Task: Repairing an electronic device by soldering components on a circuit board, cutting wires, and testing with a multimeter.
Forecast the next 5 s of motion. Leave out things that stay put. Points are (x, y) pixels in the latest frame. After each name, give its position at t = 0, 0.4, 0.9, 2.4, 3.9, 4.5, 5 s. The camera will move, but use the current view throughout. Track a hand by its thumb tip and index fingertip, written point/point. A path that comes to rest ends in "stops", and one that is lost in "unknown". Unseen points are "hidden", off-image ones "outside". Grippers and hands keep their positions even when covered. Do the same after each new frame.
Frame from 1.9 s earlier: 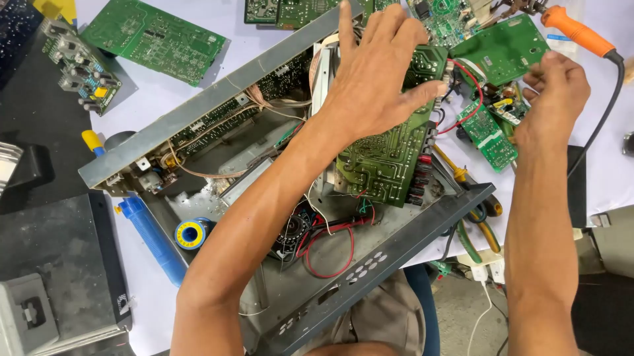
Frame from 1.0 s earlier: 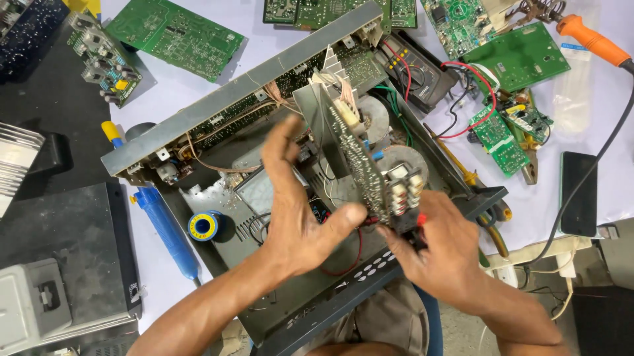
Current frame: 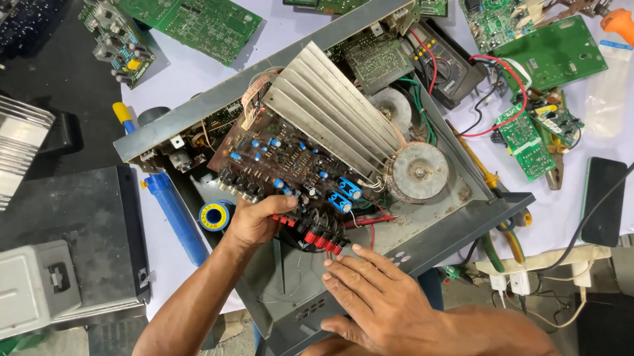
amplifier circuit board with finned heatsink: (302, 150) (308, 151) (306, 148) (311, 143) (313, 146) (312, 141) (320, 141)
left hand: (293, 202)/(284, 189) (293, 208)/(286, 202) (292, 206)/(285, 205) (293, 200)/(286, 202) (302, 207)/(307, 194) (301, 199)/(296, 198) (314, 190)/(293, 196)
right hand: (320, 328)/(326, 278) (361, 294)/(362, 267) (368, 184)/(363, 179) (361, 268)/(364, 244) (332, 248)/(334, 187) (332, 288)/(340, 233) (342, 261)/(354, 221)

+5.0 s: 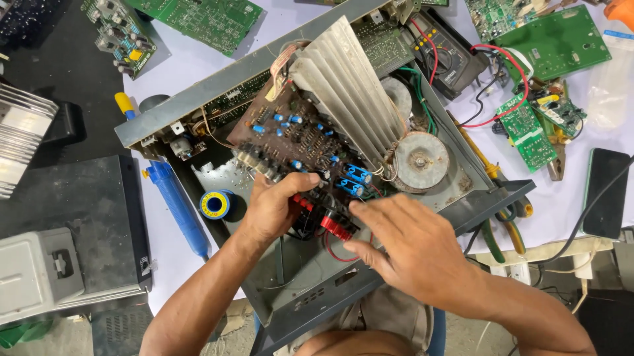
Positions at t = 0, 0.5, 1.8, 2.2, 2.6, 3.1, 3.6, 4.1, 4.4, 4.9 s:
amplifier circuit board with finned heatsink: (322, 129) (366, 112) (434, 110) (435, 111) (428, 112) (396, 123) (347, 119) (331, 134) (331, 135) (321, 139)
left hand: (316, 178)/(295, 184) (391, 144)/(378, 109) (383, 150)/(363, 108) (390, 154)/(374, 106) (396, 152)/(371, 105) (380, 158)/(374, 101) (345, 170)/(341, 158) (325, 178)/(326, 171) (318, 188)/(321, 182) (295, 219)/(290, 219)
right hand: (343, 246)/(355, 207) (381, 217)/(393, 167) (475, 184)/(480, 139) (473, 182)/(476, 137) (468, 183)/(474, 140) (408, 224)/(415, 192) (361, 219)/(378, 191) (328, 236)/(343, 190) (328, 235)/(343, 191) (360, 224)/(363, 185)

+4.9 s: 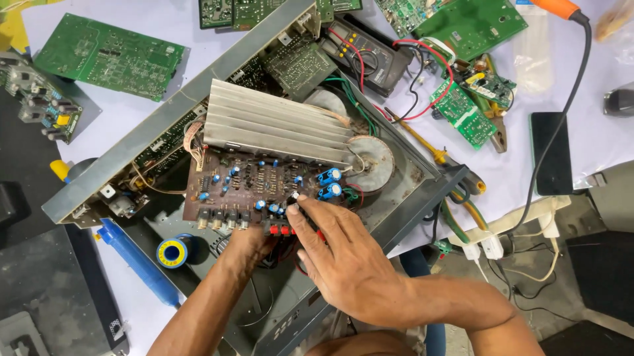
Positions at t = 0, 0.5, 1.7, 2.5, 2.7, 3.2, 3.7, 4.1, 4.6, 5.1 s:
scissors with gray and teal handles: (434, 171) (434, 171) (434, 171) (477, 159) (402, 178) (390, 168) (382, 172) (377, 180) (368, 181) (366, 179)
left hand: (272, 239)/(266, 240) (176, 219)/(235, 190) (260, 222)/(247, 233) (260, 218)/(247, 228) (261, 220)/(249, 227) (261, 218)/(253, 223) (260, 221)/(245, 235) (260, 223)/(239, 240) stops
right hand: (300, 247)/(290, 211) (296, 242)/(296, 211) (464, 191)/(453, 169) (495, 189)/(479, 157) (416, 193)/(421, 168) (404, 198)/(409, 188) (411, 197)/(385, 178) (387, 195)/(371, 174) (376, 195)/(362, 176) (372, 190)/(363, 184)

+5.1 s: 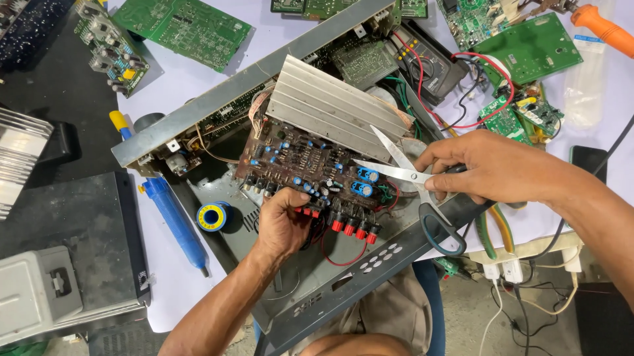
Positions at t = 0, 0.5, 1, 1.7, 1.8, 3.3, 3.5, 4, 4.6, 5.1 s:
scissors with gray and teal handles: (415, 176) (414, 181) (411, 181) (412, 179) (411, 180) (428, 189) (434, 197) (424, 189) (413, 178) (411, 181)
right hand: (429, 183)/(418, 178) (424, 188)/(416, 184) (425, 190)/(416, 183) (425, 186)/(413, 172) (424, 183)/(415, 185) (436, 246)/(436, 177) (456, 237)/(432, 181) (446, 208)/(419, 178) (438, 187)/(413, 165) (428, 192)/(412, 174)

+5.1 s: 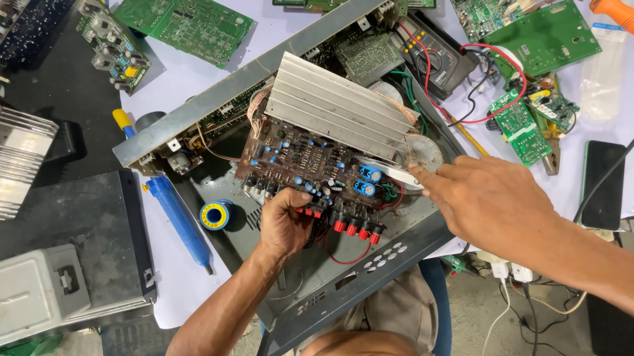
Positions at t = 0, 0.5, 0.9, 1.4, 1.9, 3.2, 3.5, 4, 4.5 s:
scissors with gray and teal handles: (416, 180) (416, 180) (412, 173) (413, 173) (421, 175) (408, 224) (394, 217) (385, 213) (383, 209)
left hand: (305, 200)/(280, 215) (305, 201)/(282, 216) (308, 200)/(284, 213) (307, 198)/(284, 213) (307, 199)/(283, 212) (314, 202)/(303, 208) (316, 198)/(298, 211) (318, 200)/(309, 205) (317, 202)/(312, 205)
right hand: (434, 191)/(417, 172) (421, 195)/(410, 171) (415, 186)/(405, 173) (413, 181)/(402, 188) (434, 181)/(404, 164) (429, 249)/(404, 206) (410, 229)/(382, 194) (402, 235)/(380, 188) (396, 239)/(383, 189)

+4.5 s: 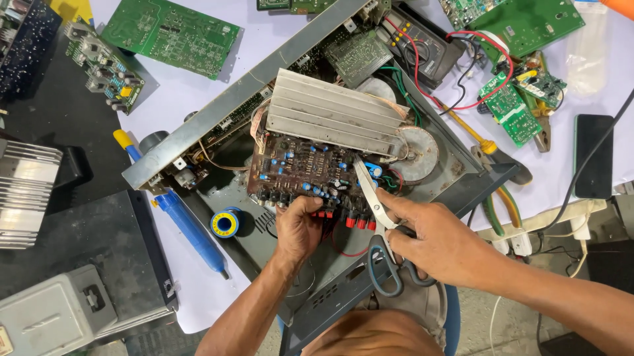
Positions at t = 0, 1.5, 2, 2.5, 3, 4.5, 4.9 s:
amplifier circuit board with finned heatsink: (323, 148) (326, 150) (325, 150) (324, 151) (331, 145) (456, 129) (454, 130)
scissors with gray and teal handles: (377, 208) (356, 209) (361, 208) (395, 220) (522, 122) (544, 150) (544, 150)
red and black multimeter test probes: hidden hidden hidden hidden hidden (380, 212) (366, 206)
left hand: (316, 203)/(311, 207) (318, 205)/(311, 215) (318, 205)/(305, 217) (314, 206)/(307, 212) (334, 205)/(325, 201) (362, 176)/(362, 159) (342, 212)/(349, 204)
right hand: (392, 235)/(376, 187) (356, 224)/(347, 205) (359, 219)/(347, 193) (409, 248)/(390, 204) (521, 125)/(526, 103) (545, 43)/(504, 65) (523, 63)/(507, 65)

